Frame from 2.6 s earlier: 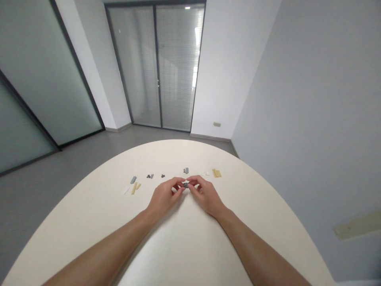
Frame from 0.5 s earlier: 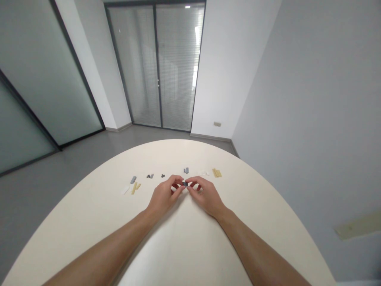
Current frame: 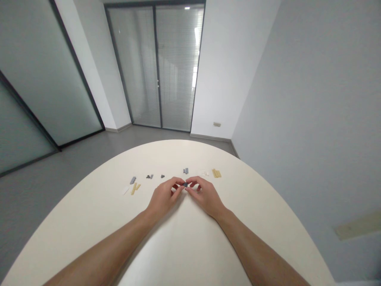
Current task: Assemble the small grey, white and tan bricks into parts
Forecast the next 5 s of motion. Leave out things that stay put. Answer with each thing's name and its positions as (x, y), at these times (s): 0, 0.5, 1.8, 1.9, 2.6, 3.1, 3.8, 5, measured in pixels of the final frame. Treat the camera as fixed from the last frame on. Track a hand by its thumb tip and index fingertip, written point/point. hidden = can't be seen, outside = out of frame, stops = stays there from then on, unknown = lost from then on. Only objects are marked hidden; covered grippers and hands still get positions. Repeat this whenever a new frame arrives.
dark grey brick assembly: (185, 184) (185, 185) (184, 187) (184, 187) (184, 187) (183, 188) (182, 187) (178, 176)
left hand: (182, 186)/(185, 184) (181, 186)/(185, 184) (180, 189)/(185, 188) (181, 189)/(185, 188) (180, 187)/(184, 187) (180, 187)/(183, 188) (177, 187)/(180, 184) (185, 194)/(185, 181)

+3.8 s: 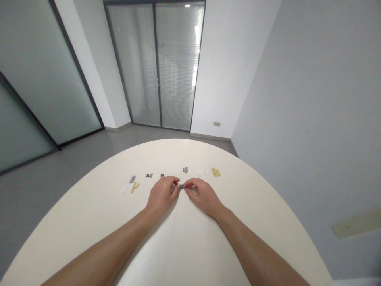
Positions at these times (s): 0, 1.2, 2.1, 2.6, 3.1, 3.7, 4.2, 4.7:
dark grey brick assembly: (182, 187) (177, 176) (175, 172) stops
left hand: (177, 186)/(179, 183) (184, 193)/(184, 180) (183, 194)/(182, 179) (181, 191)/(180, 177) (179, 188)/(176, 179) (175, 187)/(181, 182) (177, 187)/(183, 184) (181, 187)/(185, 185)

